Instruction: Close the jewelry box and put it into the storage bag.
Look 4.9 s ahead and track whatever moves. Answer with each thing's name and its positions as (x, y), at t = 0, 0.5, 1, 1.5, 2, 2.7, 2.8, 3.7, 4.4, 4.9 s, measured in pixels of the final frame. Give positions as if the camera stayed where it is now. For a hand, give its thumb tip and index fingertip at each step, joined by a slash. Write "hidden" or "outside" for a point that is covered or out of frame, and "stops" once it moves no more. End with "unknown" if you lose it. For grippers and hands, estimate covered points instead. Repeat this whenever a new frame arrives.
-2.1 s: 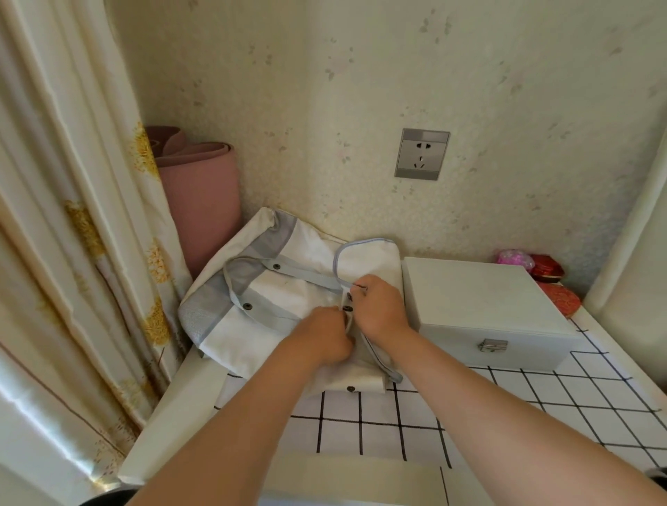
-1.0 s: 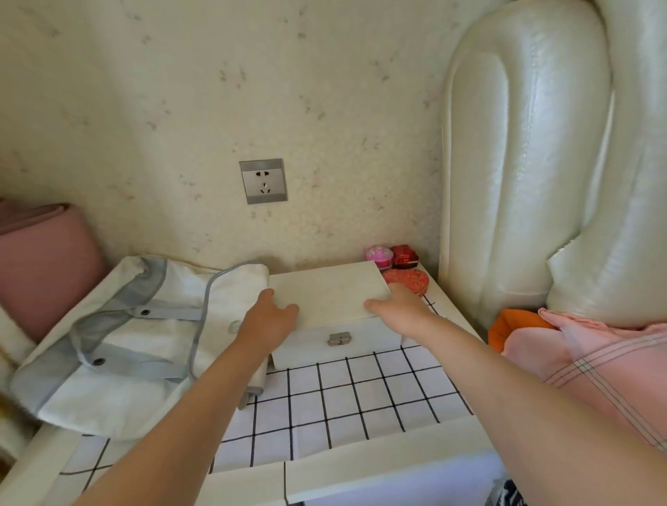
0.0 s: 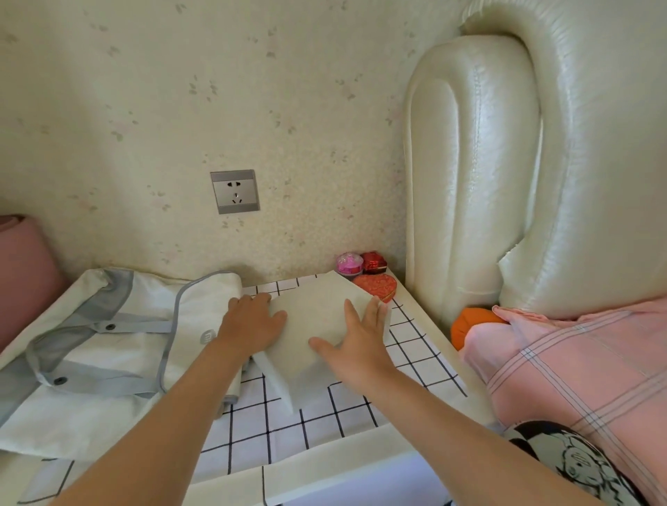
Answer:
white jewelry box: (315, 334) (314, 340) (327, 345) (374, 336) (371, 329) (371, 329) (371, 329) (371, 329) (370, 336) (371, 326)
white and grey canvas storage bag: (115, 357) (115, 357) (115, 357) (115, 357) (115, 357) (122, 360) (121, 362) (136, 356) (127, 358) (127, 358)
left hand: (281, 308)/(268, 295) (282, 319)/(272, 306) (307, 334)/(283, 313) (360, 338)/(335, 311) (269, 314)/(259, 296) (186, 332)/(184, 311) (199, 321)/(187, 294) (235, 375)/(240, 355) (350, 328)/(320, 303) (347, 321)/(320, 290)
right hand: (309, 336)/(350, 295) (324, 337)/(361, 306) (331, 333)/(351, 300) (370, 320)/(382, 293) (300, 323)/(300, 304) (184, 363)/(208, 316) (196, 341)/(221, 300) (279, 359)/(282, 354) (372, 313)/(391, 288) (375, 304)/(392, 277)

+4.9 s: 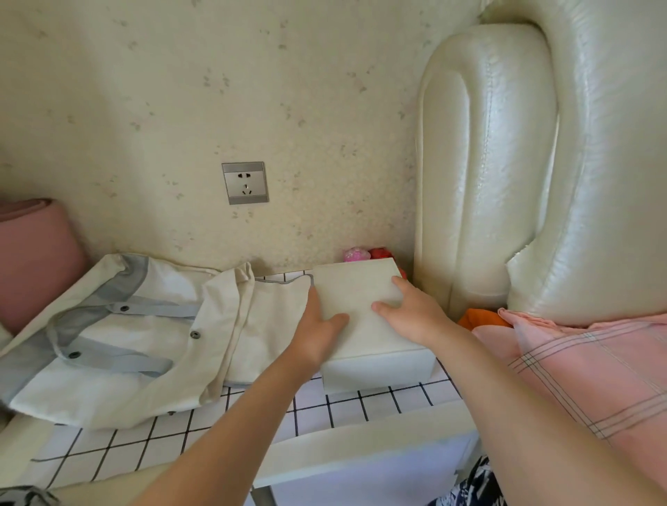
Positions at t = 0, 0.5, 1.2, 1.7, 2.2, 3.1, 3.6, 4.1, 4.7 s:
white jewelry box: (369, 321) (301, 303) (264, 322) (256, 323) (254, 323) (267, 319) (252, 319) (243, 325) (253, 323)
white and grey canvas storage bag: (141, 339) (141, 339) (141, 339) (140, 339) (137, 338) (130, 341) (123, 337) stops
left hand: (344, 314)/(320, 283) (284, 292)/(263, 261) (224, 301)/(233, 289) (221, 360)/(217, 353) (203, 349)/(217, 321) (181, 344)/(205, 310) (173, 339)/(192, 289) (189, 306)/(209, 289) (219, 290)/(222, 296)
right hand: (373, 300)/(394, 273) (316, 285)/(340, 258) (264, 313)/(285, 277) (205, 339)/(206, 306) (204, 340)/(211, 303) (259, 396)/(241, 329) (226, 390)/(217, 331) (251, 303)/(243, 297) (294, 355)/(262, 302)

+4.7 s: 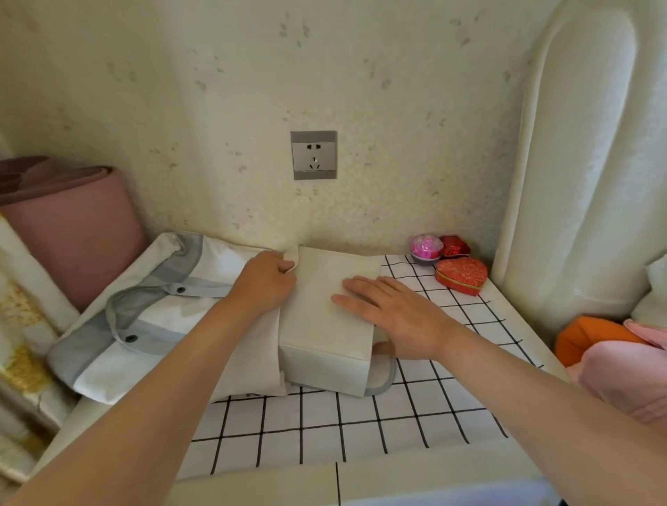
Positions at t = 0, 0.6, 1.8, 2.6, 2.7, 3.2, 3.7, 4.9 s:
white jewelry box: (328, 316) (332, 313) (308, 325) (300, 330) (304, 331) (311, 327) (311, 327) (353, 326)
white and grey canvas storage bag: (182, 321) (190, 319) (187, 325) (189, 321) (189, 321) (198, 322) (234, 328) (254, 328)
left hand: (290, 276)/(292, 283) (295, 256)/(296, 248) (275, 310)/(287, 287) (292, 311)/(298, 280) (302, 317)/(299, 282) (308, 330)/(303, 284) (353, 318)/(349, 275) (339, 282)/(356, 260)
right hand: (370, 353)/(338, 293) (364, 341)/(339, 319) (320, 295)/(332, 302) (311, 294)/(316, 296) (319, 304)/(312, 303) (332, 397)/(325, 355) (407, 358)/(382, 363) (349, 285)/(370, 279)

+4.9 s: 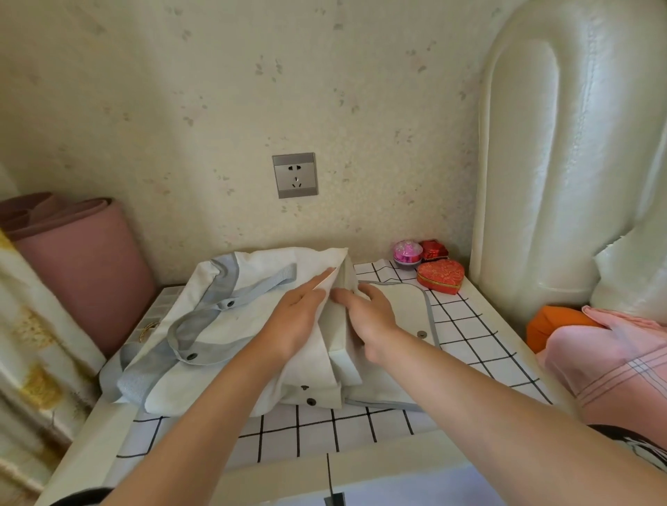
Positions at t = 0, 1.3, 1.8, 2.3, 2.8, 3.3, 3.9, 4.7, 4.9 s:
white and grey canvas storage bag: (245, 334) (249, 340) (247, 339) (240, 345) (238, 345) stops
left hand: (320, 289)/(335, 268) (334, 337)/(337, 303) (332, 342)/(323, 290) (317, 331)/(298, 311) (287, 313)/(295, 311) (283, 306)/(287, 313) (283, 300)/(287, 302) stops
right hand: (331, 291)/(352, 285) (396, 338)/(411, 322) (381, 310)/(380, 290) (314, 311)/(312, 309) (308, 317)/(302, 312) (308, 302)/(301, 297) (303, 297)/(302, 290) (309, 294)/(306, 284) (308, 294)/(301, 287)

